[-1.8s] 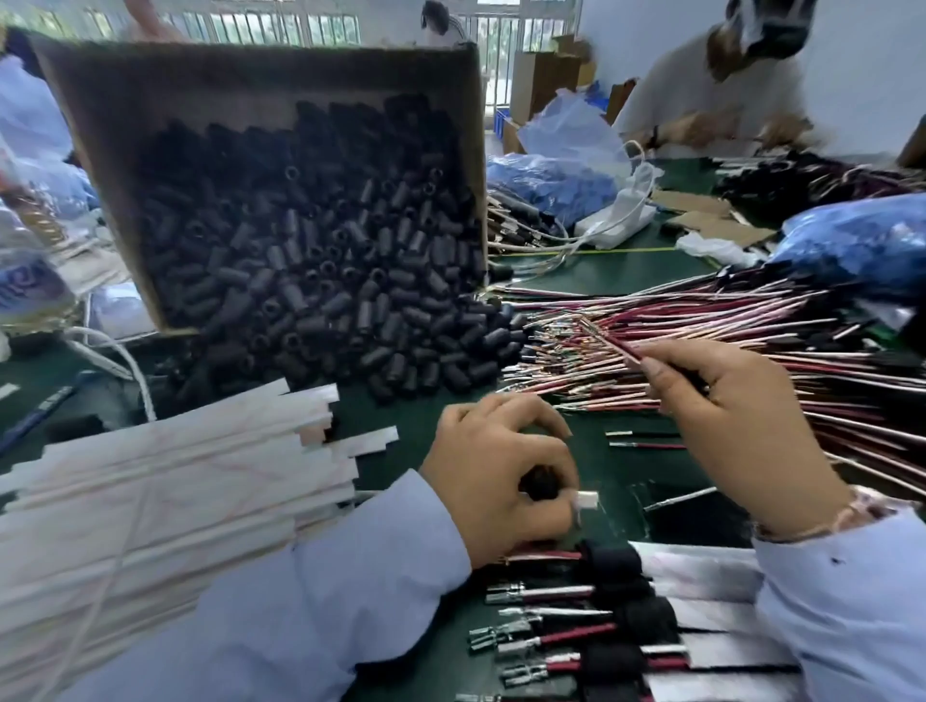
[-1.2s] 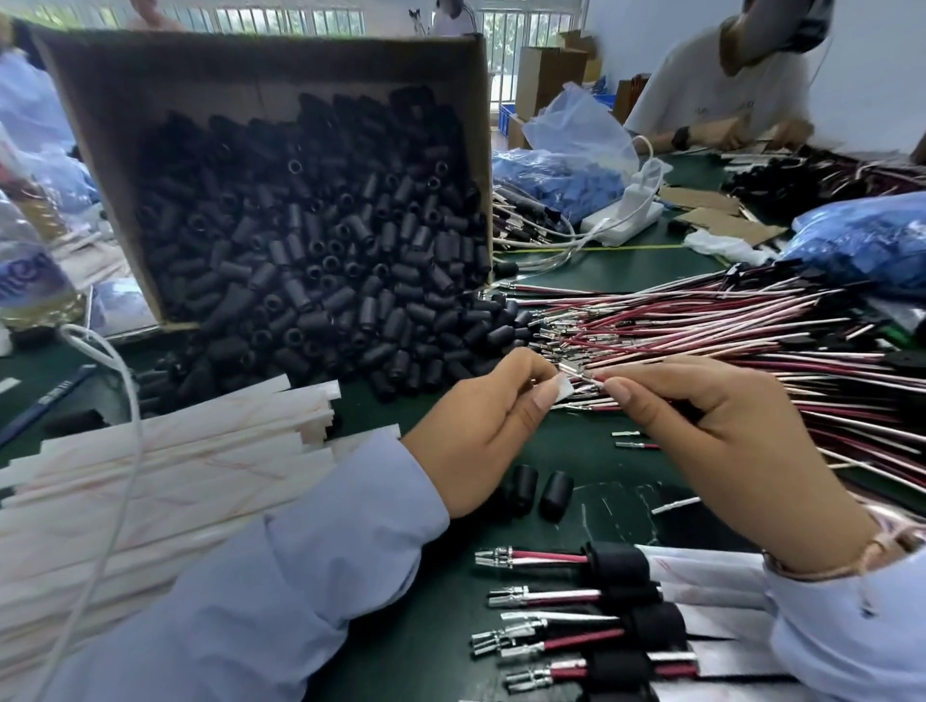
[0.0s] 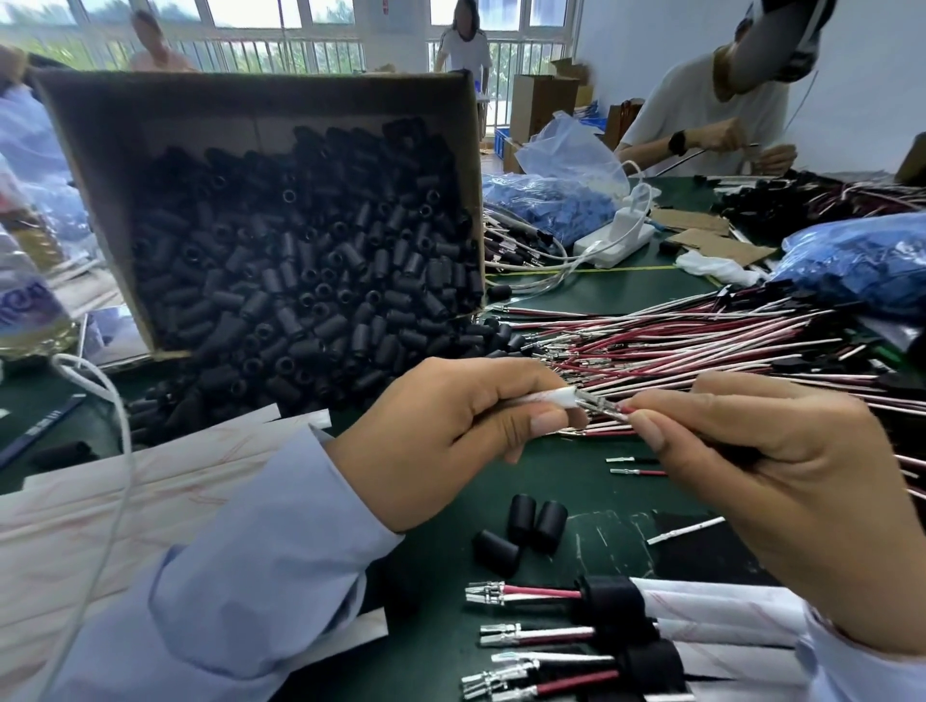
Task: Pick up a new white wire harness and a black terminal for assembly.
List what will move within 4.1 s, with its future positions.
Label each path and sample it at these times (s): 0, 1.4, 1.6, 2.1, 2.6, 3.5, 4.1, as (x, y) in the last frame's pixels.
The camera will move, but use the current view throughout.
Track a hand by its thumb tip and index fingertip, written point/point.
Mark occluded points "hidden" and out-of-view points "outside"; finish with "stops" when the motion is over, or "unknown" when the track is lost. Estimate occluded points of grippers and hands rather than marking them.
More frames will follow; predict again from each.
red and white wire harness: (731, 452) (622, 452) (611, 419) (701, 456) (703, 466) (697, 468) (687, 530)
white insulating sleeve: (412, 427) (351, 461) (654, 421) (772, 499) (804, 500) (812, 478) (766, 537)
black rubber cap: hidden hidden (391, 589) (398, 590) (478, 414) (492, 404) (558, 510)
left hand: (557, 402)/(572, 407) (678, 468)/(615, 374) (472, 403)/(461, 441) (377, 591)/(426, 537) (478, 433)/(502, 405) (496, 416)/(527, 402) (624, 529)/(532, 512)
right hand: (629, 423)/(607, 401) (573, 462)/(549, 357) (774, 391)/(763, 383) (589, 426)/(567, 420) (592, 439)/(566, 412) (580, 452)/(544, 420) (530, 573)/(537, 480)

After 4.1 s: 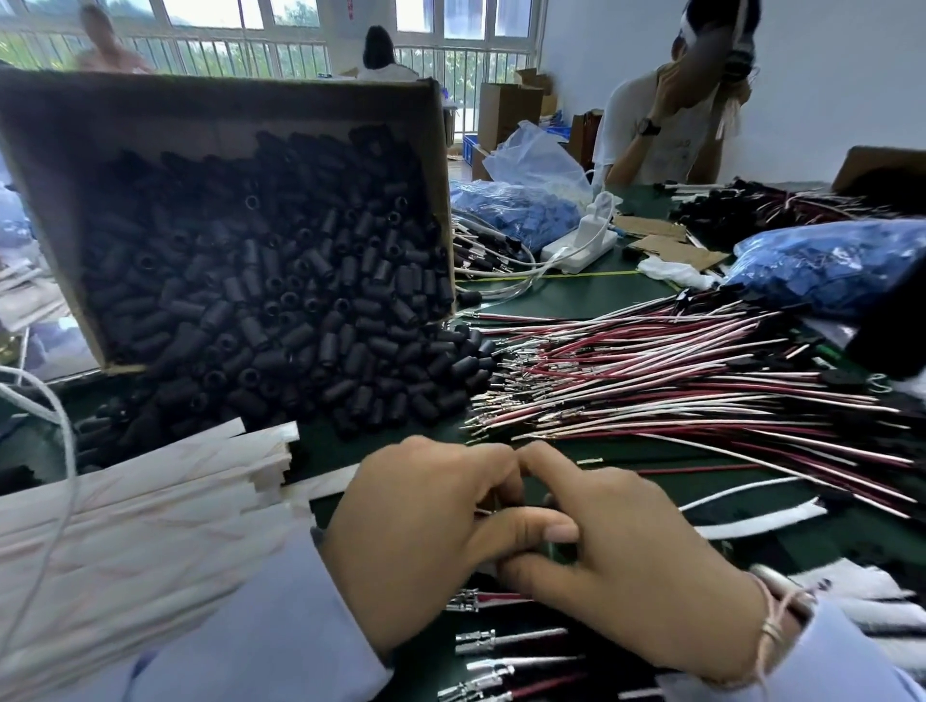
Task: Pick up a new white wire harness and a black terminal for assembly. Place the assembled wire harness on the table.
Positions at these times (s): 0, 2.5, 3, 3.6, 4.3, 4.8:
red and white wire harness: (651, 527) (604, 571) stops
white insulating sleeve: (723, 530) (642, 562) stops
black rubber cap: (528, 514) (573, 582) stops
red and white wire harness: hidden (668, 432) (638, 460) (658, 424) (673, 442) (663, 454)
white insulating sleeve: hidden hidden hidden (295, 454) (337, 414) (354, 433)
left hand: (591, 530)/(504, 517) (485, 333)/(472, 363) unknown
right hand: (502, 578)/(508, 485) (518, 407)/(535, 424) (522, 429)/(555, 461) (544, 397)/(531, 377) (559, 392)/(539, 367) (541, 420)/(510, 403)

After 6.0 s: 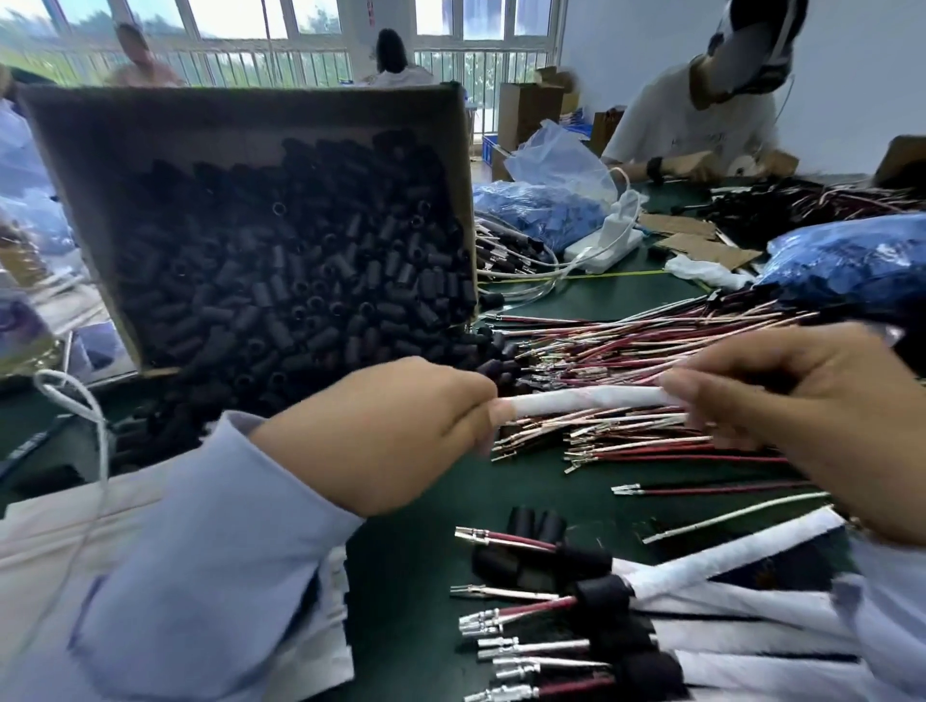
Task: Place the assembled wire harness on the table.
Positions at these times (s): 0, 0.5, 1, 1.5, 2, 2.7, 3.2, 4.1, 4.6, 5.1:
red and white wire harness: (637, 397) (718, 459) (686, 539) (680, 489) (674, 494) (716, 540) (740, 499) (675, 604) stops
white insulating sleeve: (600, 398) (804, 497) (801, 553) (794, 530) (801, 544) (812, 563) (850, 526) (753, 588) stops
black rubber cap: (495, 564) (495, 564) (502, 577) (484, 454) (506, 463) (571, 495) (644, 478) (625, 606) stops
left hand: (525, 396)/(495, 435) (508, 383)/(500, 419) (518, 590)/(507, 556) (486, 469)/(507, 448) (505, 478)/(526, 459) (581, 518)/(563, 478) (598, 446)/(544, 486) unknown
right hand: (697, 386)/(670, 368) (594, 438)/(596, 450) (576, 520)/(614, 558) (569, 460)/(557, 477) (575, 462)/(576, 484) (549, 533)/(524, 425) (587, 514)/(617, 499) unknown

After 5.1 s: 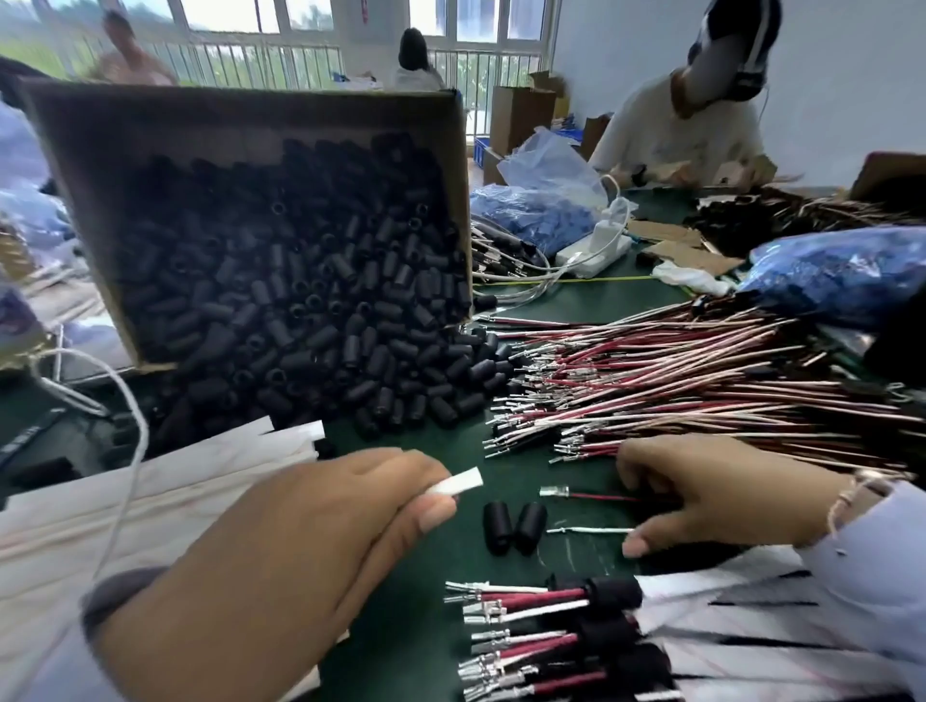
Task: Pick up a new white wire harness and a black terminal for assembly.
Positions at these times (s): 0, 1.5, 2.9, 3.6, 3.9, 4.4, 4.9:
red and white wire harness: (694, 514) (653, 468) (656, 471) (698, 444) (683, 455) (686, 452) (669, 505)
white insulating sleeve: (304, 543) (338, 441) (748, 490) (807, 471) (799, 473) (810, 466) (755, 511)
black rubber cap: (496, 527) (496, 527) (496, 527) (498, 437) (489, 435) (489, 434) (551, 492)
left hand: (463, 493)/(482, 480) (509, 482)/(503, 477) (507, 393)/(485, 425) (503, 461)/(520, 420) (493, 458)/(522, 420) (490, 449)/(530, 418) (593, 505)/(539, 480)
right hand: (615, 554)/(633, 496) (530, 436)/(482, 374) (532, 447)/(525, 451) (570, 418)/(546, 395) (589, 436)/(569, 433) (583, 435)/(570, 434) (496, 524)/(527, 482)

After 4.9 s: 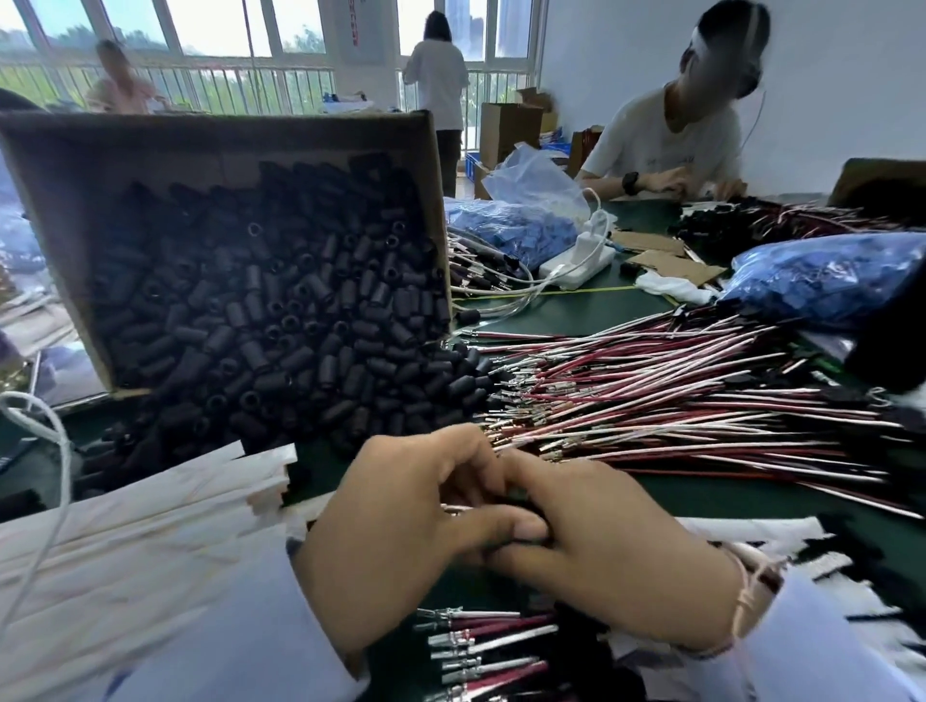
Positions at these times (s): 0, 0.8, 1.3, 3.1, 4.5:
red and white wire harness: (637, 524) (637, 560) (620, 567) stops
white insulating sleeve: (716, 531) (599, 564) stops
black rubber cap: (518, 514) (547, 570) stops
red and white wire harness: hidden (714, 427) (723, 388) (669, 381) (620, 418)
white insulating sleeve: hidden hidden hidden (186, 604) (275, 437)
black rubber cap: hidden hidden (494, 539) (410, 487) (410, 487)
left hand: (555, 528)/(502, 502) (542, 532)/(530, 545) (515, 531)/(494, 511) (354, 550)/(355, 504) (417, 357)/(432, 385)
right hand: (459, 550)/(494, 504) (698, 432)/(708, 428) (712, 403)/(717, 392) (658, 405)/(646, 410) (521, 388)/(493, 364)

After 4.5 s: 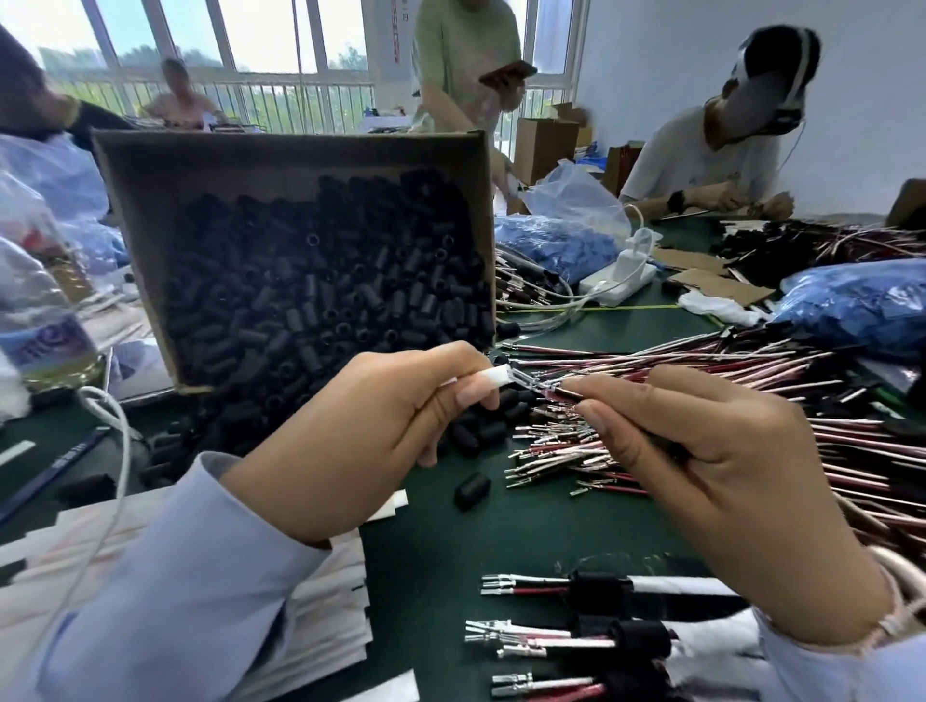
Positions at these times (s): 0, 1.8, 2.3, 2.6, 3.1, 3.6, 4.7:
red and white wire harness: (694, 441) (608, 492) (669, 491) (742, 479) (720, 463) (724, 468) (694, 500)
white insulating sleeve: (354, 441) (639, 493) (746, 520) (831, 507) (827, 511) (838, 521) (827, 542)
black rubber cap: (472, 491) (472, 491) (472, 491) (483, 487) (518, 408) (530, 395) (626, 484)
white insulating sleeve: hidden hidden hidden hidden (397, 506) (414, 510) (402, 483)
left hand: (491, 372)/(499, 399) (486, 478)/(467, 485) (531, 437)/(504, 459) (490, 488)/(470, 463) (514, 393)/(532, 399) (518, 380)/(553, 393) (590, 436)/(518, 502)
right hand: (592, 406)/(561, 381) (770, 549)/(747, 535) (526, 461)/(498, 440) (587, 440)/(577, 430) (602, 429)/(582, 412) (610, 425)/(592, 395) (586, 496)/(577, 490)

